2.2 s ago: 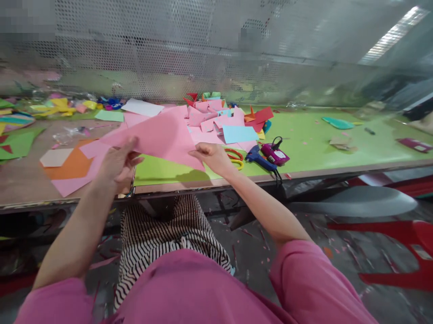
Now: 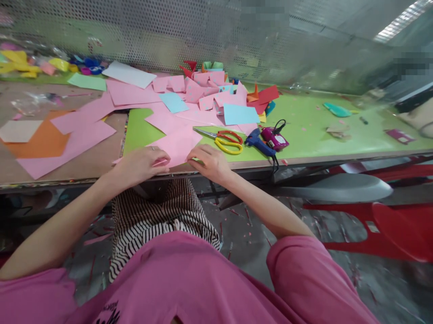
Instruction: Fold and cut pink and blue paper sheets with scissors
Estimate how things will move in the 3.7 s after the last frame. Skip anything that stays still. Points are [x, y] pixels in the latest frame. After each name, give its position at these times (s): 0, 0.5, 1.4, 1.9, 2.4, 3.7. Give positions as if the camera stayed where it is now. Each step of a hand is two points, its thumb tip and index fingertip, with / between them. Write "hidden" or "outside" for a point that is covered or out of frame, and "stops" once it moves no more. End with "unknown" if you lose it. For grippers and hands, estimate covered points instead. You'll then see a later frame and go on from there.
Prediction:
pink square paper sheet: [174, 148] [174, 151] [153, 142] [162, 158] [180, 99] [182, 157]
left hand: [170, 167]/[168, 163] [169, 160]/[166, 164] [122, 137]/[112, 126] [96, 113]/[95, 99] [156, 137]/[157, 142] [161, 166]/[155, 148]
right hand: [187, 159]/[187, 162] [190, 162]/[186, 153] [202, 157]/[195, 162] [209, 142]/[207, 140] [207, 123]/[209, 125] [210, 139]/[211, 141]

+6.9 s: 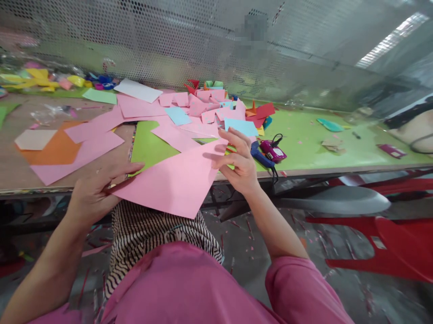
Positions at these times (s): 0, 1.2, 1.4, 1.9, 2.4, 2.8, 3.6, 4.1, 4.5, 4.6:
pink square paper sheet: [179, 180] [168, 180] [167, 162] [168, 170] [169, 156] [177, 151] [159, 147] [157, 125] [170, 137] [187, 154]
left hand: [133, 182]/[138, 169] [158, 176]/[157, 174] [162, 152]/[158, 158] [155, 152]/[150, 164] [165, 157]/[159, 163] [178, 178]/[153, 129] [121, 139]/[123, 139] [152, 165]/[150, 159] [155, 166]/[154, 160] [155, 166]/[155, 154]
right hand: [213, 159]/[211, 167] [191, 138]/[197, 137] [178, 154]/[184, 153] unknown

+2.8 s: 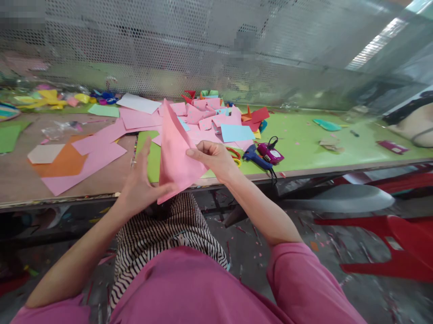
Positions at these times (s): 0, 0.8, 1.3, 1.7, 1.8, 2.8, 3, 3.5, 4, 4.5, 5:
pink square paper sheet: [176, 157] [159, 155] [156, 134] [169, 145] [185, 160] [174, 166] [171, 167] [168, 154] [166, 157] stops
left hand: [178, 183]/[153, 138] [124, 149]/[126, 149] [153, 172]/[151, 166] [156, 173]/[155, 167] [156, 173]/[156, 161] [136, 179]/[159, 167] [135, 180]/[158, 168] [137, 170]/[138, 175] [141, 167]/[130, 178] [138, 168]/[126, 181] [139, 166]/[142, 157]
right hand: [185, 150]/[199, 158] [201, 152]/[203, 155] [204, 152]/[206, 153] [207, 144]/[208, 148] [210, 133]/[207, 132] [206, 160]/[198, 155] [202, 163]/[196, 157] [189, 158]/[196, 165] [187, 160]/[201, 159] [187, 158]/[198, 159] [187, 159]/[197, 159]

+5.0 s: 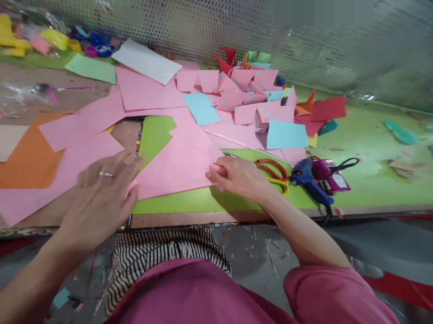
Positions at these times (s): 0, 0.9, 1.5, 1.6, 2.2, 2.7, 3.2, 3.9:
pink square paper sheet: [177, 167] [183, 164] [198, 163] [201, 164] [198, 166] [194, 164] [180, 154] [176, 196]
left hand: [138, 183]/[145, 166] [192, 187]/[193, 164] [201, 189]/[198, 162] [203, 195]/[198, 166] [201, 212]/[185, 174] [161, 190]/[161, 168] [154, 186]/[150, 182] [166, 144]/[171, 145]
right hand: [209, 172]/[225, 176] [222, 175]/[224, 164] [216, 199]/[214, 180] [221, 200]/[221, 181] [226, 202]/[223, 178] [230, 200]/[221, 178] [181, 179]/[172, 166] [161, 162]/[181, 158]

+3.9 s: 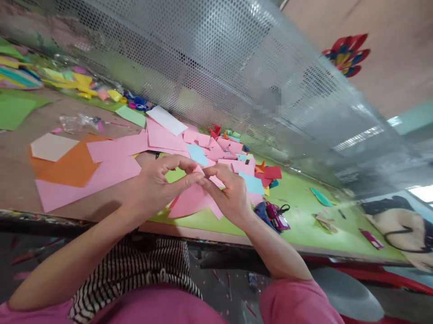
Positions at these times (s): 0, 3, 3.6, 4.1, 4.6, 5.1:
pink square paper sheet: [196, 195] [172, 201] [175, 201] [173, 201] [166, 190] [169, 199]
right hand: [196, 178]/[197, 180] [211, 209]/[209, 204] [201, 202]/[203, 198] [177, 221]/[183, 195] [185, 224]/[192, 197] [184, 220]/[191, 197]

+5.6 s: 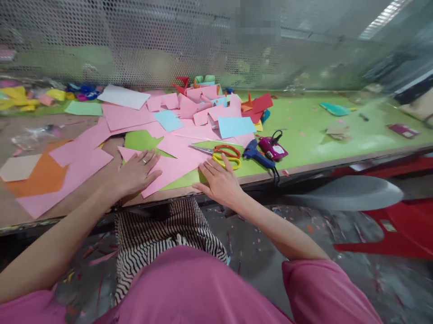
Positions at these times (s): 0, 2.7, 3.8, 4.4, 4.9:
pink square paper sheet: [161, 169] [152, 157] [153, 146] [160, 178] [155, 177]
left hand: [158, 170]/[158, 156] [131, 131]/[124, 139] unknown
right hand: [189, 185]/[194, 165] [174, 143]/[182, 145] [180, 133]/[184, 136] [194, 181]/[188, 180] [192, 185]/[179, 188]

